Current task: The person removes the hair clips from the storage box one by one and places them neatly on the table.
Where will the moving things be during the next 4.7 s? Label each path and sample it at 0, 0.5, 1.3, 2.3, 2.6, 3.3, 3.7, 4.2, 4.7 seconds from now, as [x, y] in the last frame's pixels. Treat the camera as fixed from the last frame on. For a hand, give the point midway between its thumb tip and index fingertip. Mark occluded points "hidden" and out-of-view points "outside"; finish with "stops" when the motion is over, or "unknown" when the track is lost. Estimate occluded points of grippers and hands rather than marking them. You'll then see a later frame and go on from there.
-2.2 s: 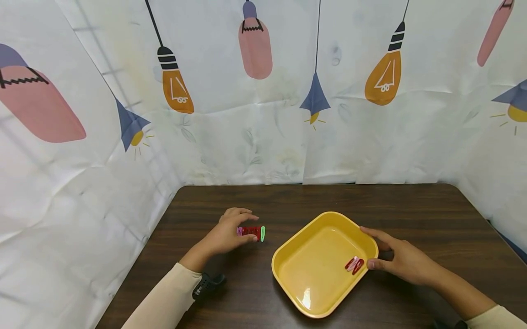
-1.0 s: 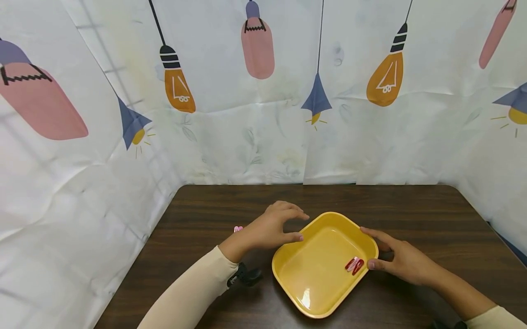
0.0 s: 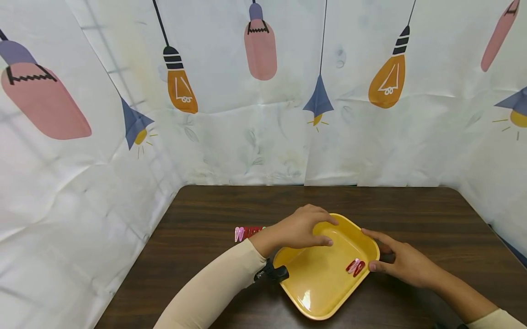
pink hair clip: [354, 266] [354, 266] [354, 266] [354, 265] [354, 262] [339, 240] [323, 230] [296, 224] [268, 222]
left hand: [330, 237] [342, 246] [352, 268] [351, 275] [350, 270] [335, 246] [318, 235] [290, 229] [262, 227]

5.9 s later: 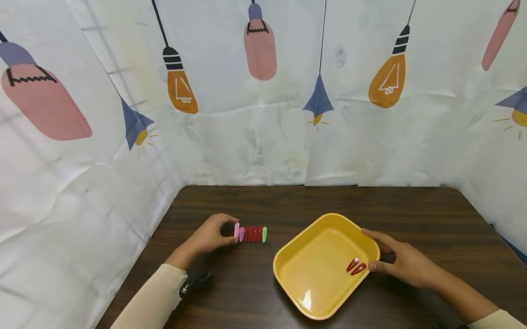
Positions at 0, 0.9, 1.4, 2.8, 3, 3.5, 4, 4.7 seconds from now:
left hand: [229, 233] [225, 236] [230, 233] [283, 230] [293, 230] [312, 234] [329, 240] [346, 253]

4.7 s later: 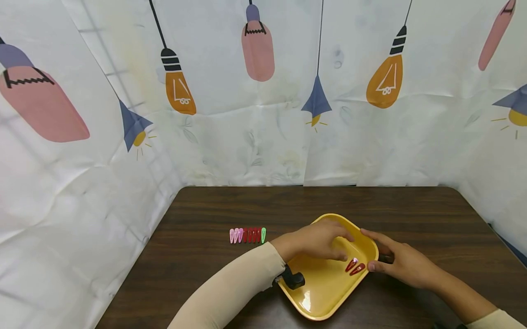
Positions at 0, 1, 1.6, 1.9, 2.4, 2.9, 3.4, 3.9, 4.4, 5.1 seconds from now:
red hair clip: [351, 265] [351, 265] [351, 263] [352, 259] [349, 247] [331, 236] [310, 228] [288, 223] [270, 221] [248, 225]
left hand: [344, 253] [348, 271] [347, 271] [348, 265] [346, 254] [328, 241] [305, 233] [283, 227] [263, 225] [241, 229]

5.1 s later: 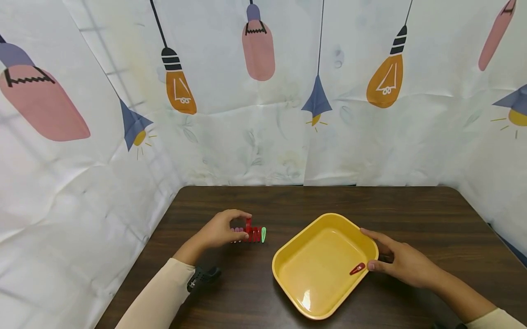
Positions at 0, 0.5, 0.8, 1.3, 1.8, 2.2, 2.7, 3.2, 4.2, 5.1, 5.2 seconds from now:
red hair clip: [248, 225] [237, 227] [230, 231] [226, 235] stops
left hand: [241, 229] [229, 232] [222, 234] [219, 236] [219, 236] [225, 232] [242, 231] [263, 232] [304, 235] [337, 247] [339, 250]

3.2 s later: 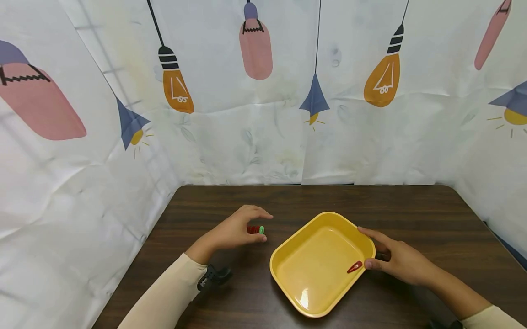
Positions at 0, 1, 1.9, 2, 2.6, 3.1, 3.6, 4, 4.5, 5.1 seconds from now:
left hand: [261, 231] [302, 233] [334, 246] [337, 249] [347, 262] [350, 271] [346, 275] [342, 271] stops

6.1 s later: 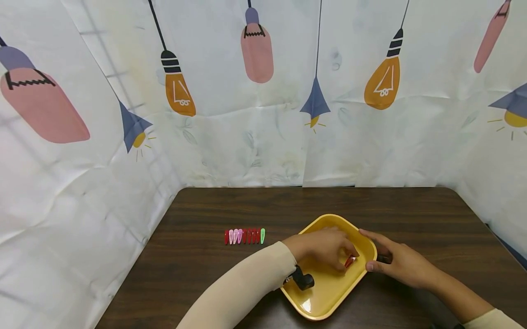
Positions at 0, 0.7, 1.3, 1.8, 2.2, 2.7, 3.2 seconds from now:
red hair clip: [350, 261] [339, 245] [315, 228] [292, 226] [279, 225] [271, 230] [269, 234]
left hand: [345, 269] [335, 251] [311, 233] [287, 231] [273, 229] [265, 233] [262, 238]

